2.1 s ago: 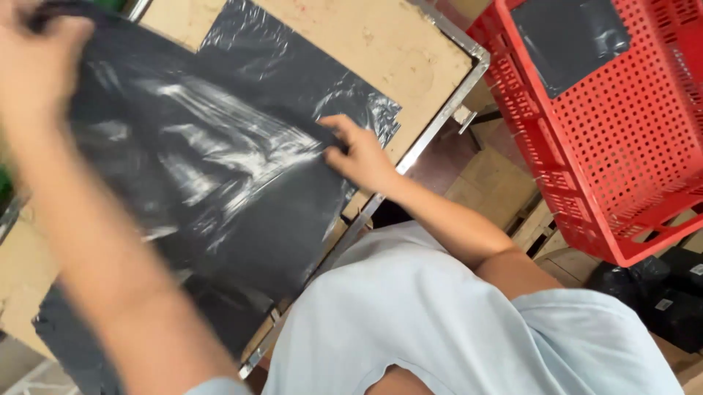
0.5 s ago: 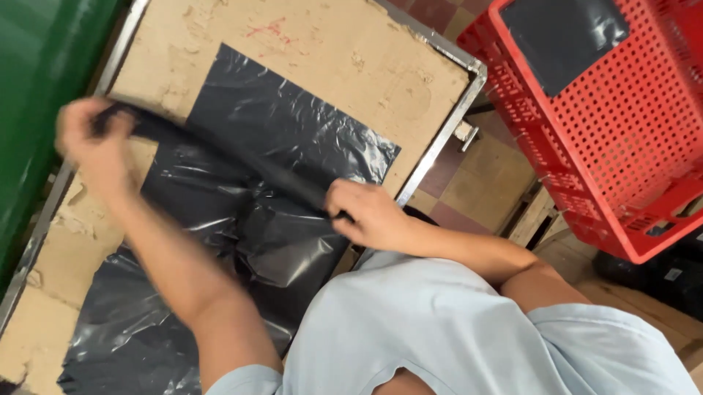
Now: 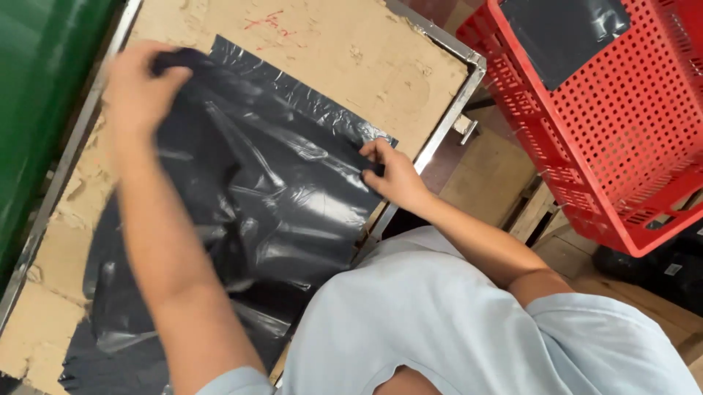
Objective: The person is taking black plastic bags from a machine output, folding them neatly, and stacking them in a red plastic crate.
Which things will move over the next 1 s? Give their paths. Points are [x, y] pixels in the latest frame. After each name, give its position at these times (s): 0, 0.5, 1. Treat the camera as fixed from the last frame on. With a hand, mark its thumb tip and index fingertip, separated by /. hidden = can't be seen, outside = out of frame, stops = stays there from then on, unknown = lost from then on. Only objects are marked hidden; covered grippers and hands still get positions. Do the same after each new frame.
bunch of black plastic bags: [225, 230] [234, 226] [241, 239]
left hand: [182, 71]/[175, 50] [231, 61]/[216, 46] [220, 64]/[202, 45]
right hand: [367, 173]/[364, 156] [366, 156]/[375, 131] [363, 163]/[367, 138]

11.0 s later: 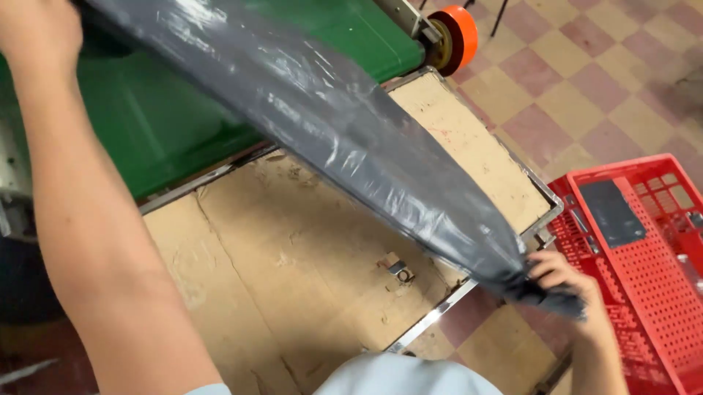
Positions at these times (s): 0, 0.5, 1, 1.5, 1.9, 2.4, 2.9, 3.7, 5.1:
bunch of black plastic bags: [324, 126] [310, 176] [319, 168] [373, 209] [446, 293] [443, 292] [353, 239] [311, 214] [325, 241]
left hand: [82, 23]/[94, 4] [252, 225]/[259, 207] [398, 299]/[410, 277] [425, 314]/[440, 312] outside outside [240, 251]/[252, 244] [221, 212]/[212, 223] [237, 219]/[227, 231]
right hand: [539, 296]/[537, 289] [411, 315]/[410, 316] [419, 301]/[425, 289] [417, 292]/[417, 271] [537, 301]/[519, 281] [562, 312]/[547, 304] [423, 155]/[420, 152] [345, 138]/[349, 138] [397, 213]/[401, 205]

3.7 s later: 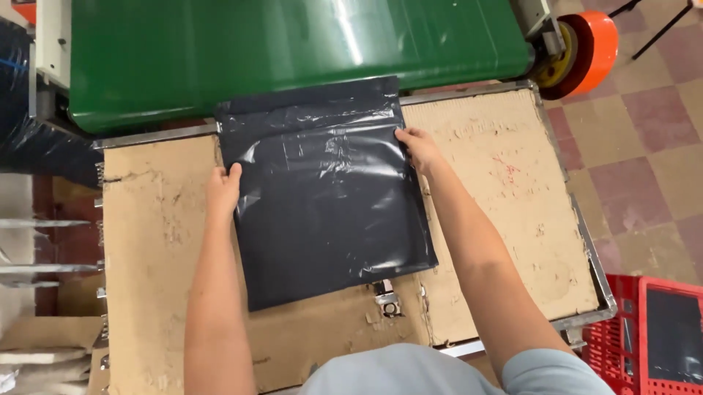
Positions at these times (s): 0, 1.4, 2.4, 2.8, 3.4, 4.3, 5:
bunch of black plastic bags: [326, 197] [324, 235] [322, 215] [326, 226] [328, 213] [325, 258] [336, 272]
left hand: [236, 164]/[226, 169] [246, 178]/[236, 184] [327, 215]/[320, 188] [319, 209]/[302, 191] [309, 204]/[308, 197] [228, 229]/[262, 223] [248, 236]/[230, 231]
right hand: [395, 129]/[401, 130] [409, 240]/[419, 232] [310, 210]/[313, 180] [376, 149]/[378, 113] [369, 142]/[376, 129] [420, 247]/[418, 237] [427, 290]/[420, 291]

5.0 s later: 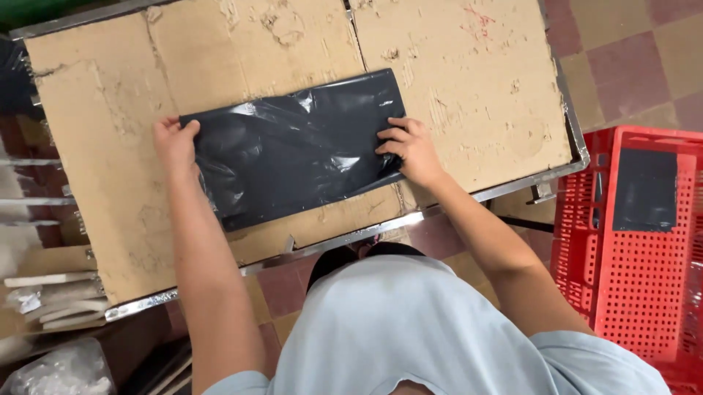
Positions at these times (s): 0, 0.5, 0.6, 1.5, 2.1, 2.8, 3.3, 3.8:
bunch of black plastic bags: [294, 148] [298, 147] [298, 149] [292, 145] [315, 160] [328, 142] [329, 138] [327, 148]
left hand: [199, 122]/[178, 119] [312, 160]/[299, 128] [313, 167]/[296, 132] [246, 194]/[214, 159] [265, 137]/[283, 165] [269, 138]/[261, 138] [308, 151]/[299, 119] [297, 109]/[286, 96]
right hand: [388, 155]/[380, 155] [287, 174]/[286, 132] [294, 176]/[296, 132] [347, 114]/[373, 75] [335, 213]/[330, 208] [364, 179]/[372, 187] [306, 196]/[322, 153] [358, 178]/[375, 154]

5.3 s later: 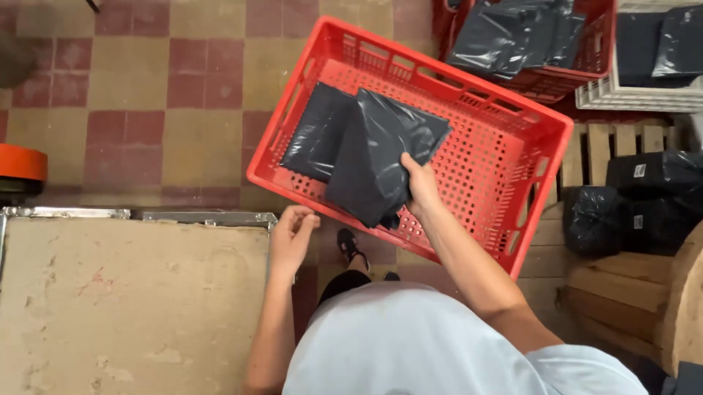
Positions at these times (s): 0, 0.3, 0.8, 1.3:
bunch of black plastic bags: [381, 156] [336, 135] stops
left hand: [311, 220]/[311, 215] [276, 194]/[246, 174] [266, 189]/[245, 169] [339, 196]/[340, 177]
right hand: [400, 153]/[401, 156] [355, 131]/[360, 133] [350, 137]/[355, 139] [352, 135]/[365, 134]

